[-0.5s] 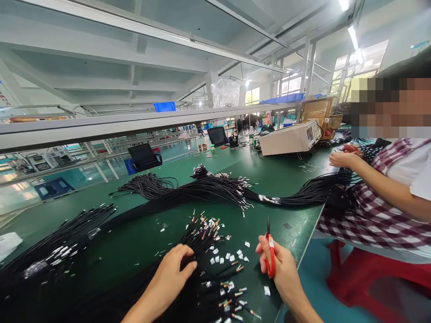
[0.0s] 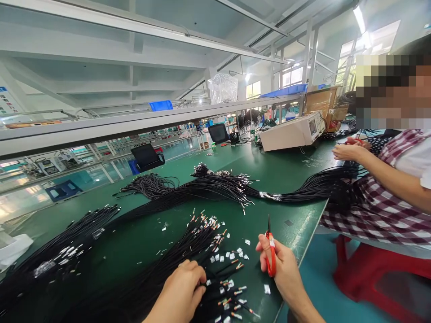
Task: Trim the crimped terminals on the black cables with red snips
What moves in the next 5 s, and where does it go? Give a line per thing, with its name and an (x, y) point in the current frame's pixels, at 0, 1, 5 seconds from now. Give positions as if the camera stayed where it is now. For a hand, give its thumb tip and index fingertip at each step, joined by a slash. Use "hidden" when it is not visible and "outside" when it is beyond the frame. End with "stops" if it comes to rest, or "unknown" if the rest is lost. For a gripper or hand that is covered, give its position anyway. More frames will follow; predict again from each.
left hand: (199, 288)/(205, 291) (208, 285)/(211, 292) (207, 284)/(216, 293)

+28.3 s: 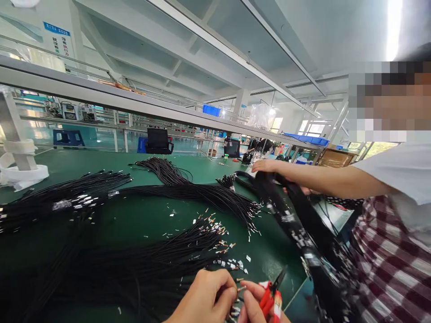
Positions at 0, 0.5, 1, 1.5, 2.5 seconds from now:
black cable with terminal: (239, 289) (238, 287) (236, 280) hidden hidden
left hand: (235, 290)/(235, 308) (244, 289)/(235, 297) (246, 277)/(234, 285) (237, 270)/(231, 282) (235, 279)/(233, 292)

